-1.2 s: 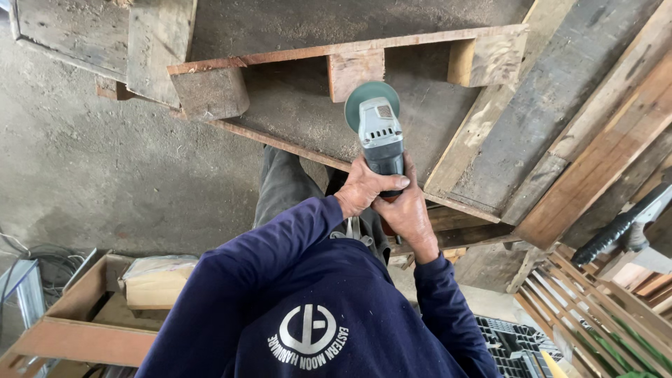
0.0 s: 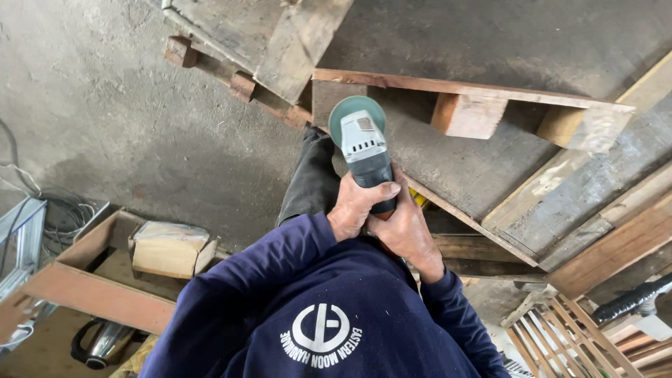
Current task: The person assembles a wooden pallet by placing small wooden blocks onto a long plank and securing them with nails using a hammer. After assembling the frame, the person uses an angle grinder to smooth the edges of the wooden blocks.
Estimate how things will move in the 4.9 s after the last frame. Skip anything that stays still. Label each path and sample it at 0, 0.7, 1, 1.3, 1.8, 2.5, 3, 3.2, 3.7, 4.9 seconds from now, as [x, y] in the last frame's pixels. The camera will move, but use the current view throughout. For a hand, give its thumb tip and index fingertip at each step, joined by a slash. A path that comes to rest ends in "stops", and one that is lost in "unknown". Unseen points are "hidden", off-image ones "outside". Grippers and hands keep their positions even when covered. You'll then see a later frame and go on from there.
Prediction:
angle grinder with green disc: [366, 158] [340, 132] [368, 122] [374, 138] [371, 155] [357, 163] [350, 160] [346, 161] [352, 123] [447, 133]
left hand: [396, 187]/[391, 167] [366, 159]/[369, 146] [391, 153]/[395, 138] [396, 169]/[399, 153] [394, 184]/[394, 168] [381, 190]/[378, 173] [374, 188]/[372, 174] [372, 188]/[371, 170] [377, 151]/[379, 134] [472, 165]/[474, 151]
right hand: [366, 213]/[395, 159] [339, 189]/[365, 131] [357, 179]/[388, 123] [362, 196]/[395, 144] [359, 208]/[392, 155] [354, 220]/[384, 166] [349, 216]/[375, 163] [345, 214]/[370, 157] [348, 182]/[378, 122] [430, 188]/[472, 136]

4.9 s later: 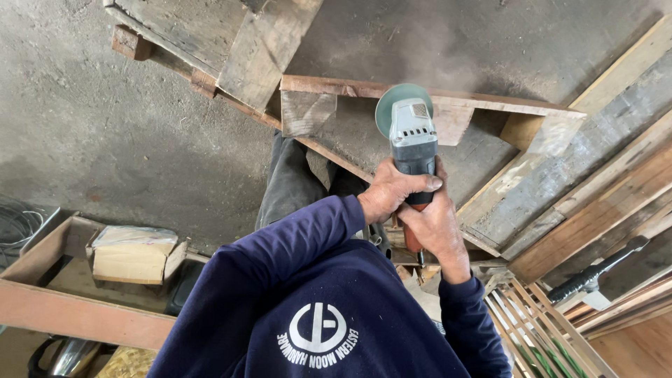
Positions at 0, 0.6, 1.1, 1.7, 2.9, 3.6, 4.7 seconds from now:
angle grinder with green disc: [414, 150] [404, 154] [479, 161] [444, 168] [341, 162] [336, 152] [312, 136]
left hand: [436, 184]/[438, 169] [429, 186]/[429, 169] [495, 198]/[497, 187] [458, 204]/[460, 190] [364, 194]/[364, 178] [359, 185]/[360, 169] [334, 169]/[338, 154]
right hand: [396, 204]/[436, 153] [390, 209]/[428, 155] [452, 214]/[494, 171] [415, 218]/[451, 176] [333, 223]/[363, 168] [331, 217]/[354, 161] [319, 204]/[342, 143]

